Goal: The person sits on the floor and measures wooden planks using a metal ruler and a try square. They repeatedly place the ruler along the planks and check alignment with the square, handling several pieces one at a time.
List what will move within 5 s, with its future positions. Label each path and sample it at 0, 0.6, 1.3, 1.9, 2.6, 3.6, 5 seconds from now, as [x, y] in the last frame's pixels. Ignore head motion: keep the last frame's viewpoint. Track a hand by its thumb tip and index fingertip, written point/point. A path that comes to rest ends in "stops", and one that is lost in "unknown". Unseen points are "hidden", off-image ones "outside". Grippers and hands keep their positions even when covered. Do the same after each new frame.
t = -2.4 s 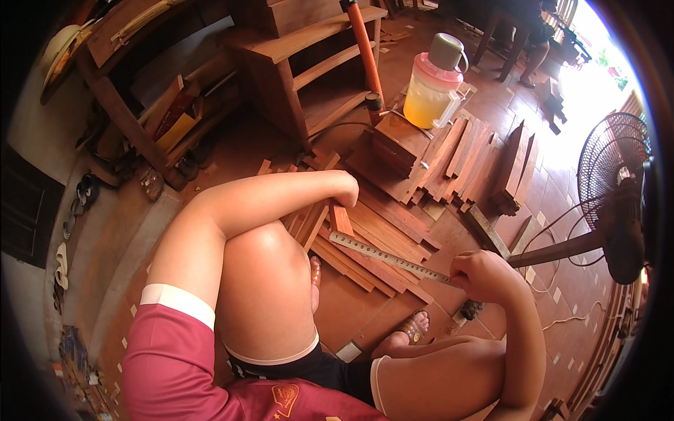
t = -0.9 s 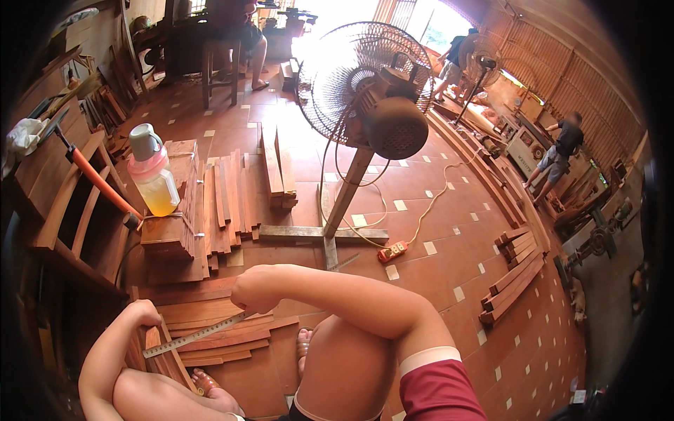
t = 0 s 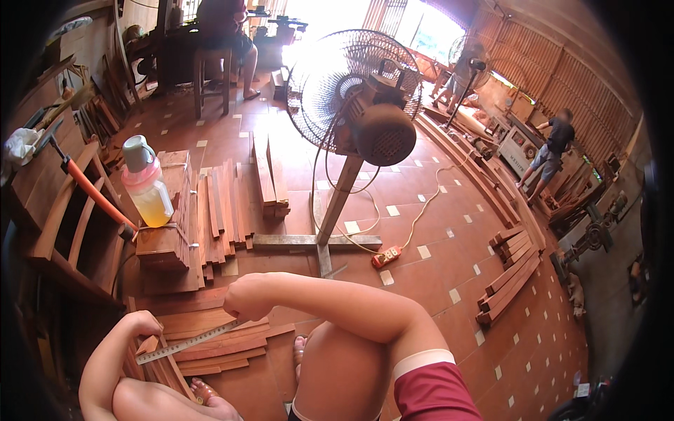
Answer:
metal ruler: [216, 333] [212, 325] [208, 300] [206, 293] [216, 287] [237, 280] [243, 285]
curved reddish wooden slat: [148, 345] [154, 331] [163, 285] [158, 281] [156, 280] [160, 269] [153, 281]
left hand: [160, 338]/[158, 335] [165, 331]/[165, 324] [164, 282]/[169, 281] [167, 295]/[164, 282] [152, 275]/[160, 271] [135, 267]/[161, 273] [145, 266]/[158, 278]
right hand: [245, 316]/[245, 317] [244, 313]/[244, 310] [241, 299]/[240, 295] [236, 294]/[236, 290] [242, 289]/[242, 285] [255, 279]/[260, 277] [258, 284]/[260, 280]

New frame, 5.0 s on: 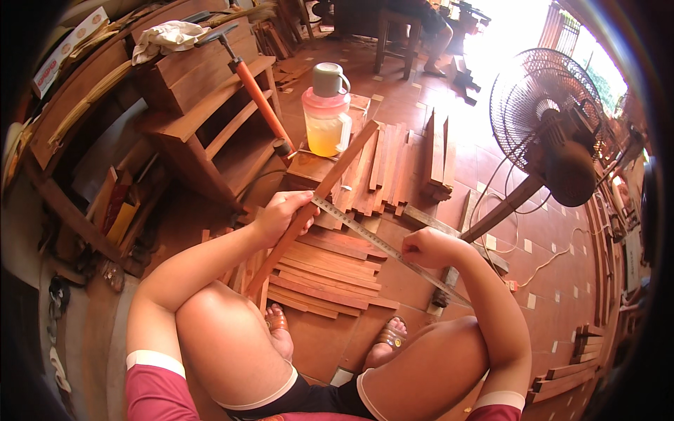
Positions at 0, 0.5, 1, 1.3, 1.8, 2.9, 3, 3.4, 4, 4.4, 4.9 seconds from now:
metal ruler: [394, 254] [394, 254] [394, 253] [394, 253] [392, 252] [390, 252] [392, 252] [392, 245] [391, 247] [377, 266] [374, 275]
curved reddish wooden slat: [311, 208] [311, 209] [310, 208] [310, 208] [309, 204] [308, 201] [310, 201] [307, 213] [286, 239] [284, 231] [289, 229]
left hand: [310, 191]/[317, 208] [310, 194]/[319, 207] [307, 195]/[323, 199] [307, 194]/[323, 198] [304, 191]/[321, 199] [302, 190]/[319, 196] [303, 192]/[321, 197] [304, 208]/[321, 198] [301, 231]/[310, 224] [293, 223]/[293, 225] [287, 217]/[287, 216]

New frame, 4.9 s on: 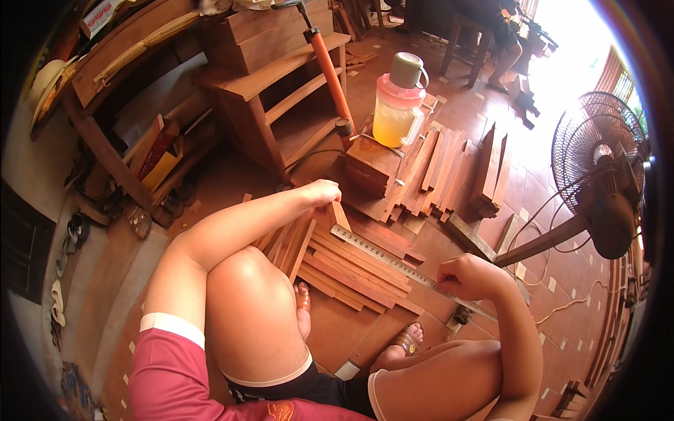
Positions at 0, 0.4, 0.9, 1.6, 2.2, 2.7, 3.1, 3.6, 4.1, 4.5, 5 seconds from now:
metal ruler: [417, 277] [418, 276] [416, 276] [448, 224] [463, 207] [459, 227] [446, 244] [444, 250] [468, 230] [521, 215] [503, 228]
curved reddish wooden slat: [337, 212] [338, 211] [337, 210] [356, 219] [387, 175] [354, 156] [361, 170] [359, 173] [327, 138] [267, 220] [279, 231]
left hand: [337, 199]/[339, 198] [338, 198]/[340, 195] [337, 196]/[337, 181] [367, 218]/[371, 210] [372, 197]/[381, 178] [336, 167]/[339, 152] [337, 163]/[346, 153] [338, 166]/[347, 156] [317, 157]/[319, 137] [252, 242]/[253, 228] [264, 260]/[254, 235]
right hand: [445, 288]/[446, 284] [447, 289]/[447, 285] [445, 287]/[446, 286] [461, 251]/[464, 247] [468, 237]/[471, 235] [480, 257]/[481, 254] [472, 270]/[472, 265] [470, 277]/[471, 270] [488, 266]/[488, 262] [520, 258]/[521, 257] [503, 259]/[505, 256]

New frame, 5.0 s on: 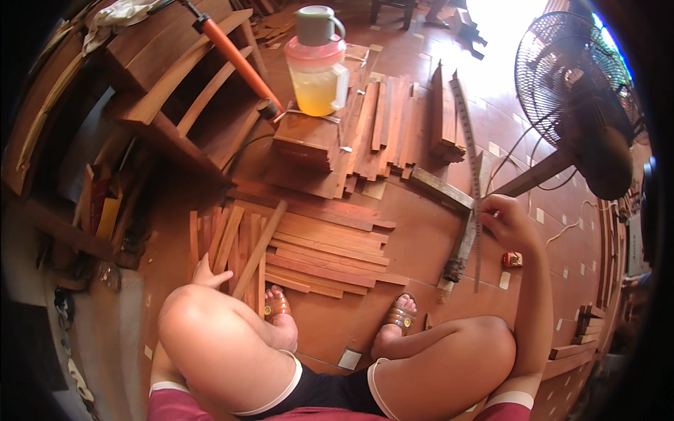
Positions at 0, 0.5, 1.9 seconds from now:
metal ruler: [475, 181] [464, 190] [440, 205]
left hand: [228, 276]/[212, 252] [259, 288]/[244, 267] [279, 292]/[267, 284]
right hand: [483, 218]/[484, 214] [473, 217]/[473, 214] [450, 221]/[451, 217]

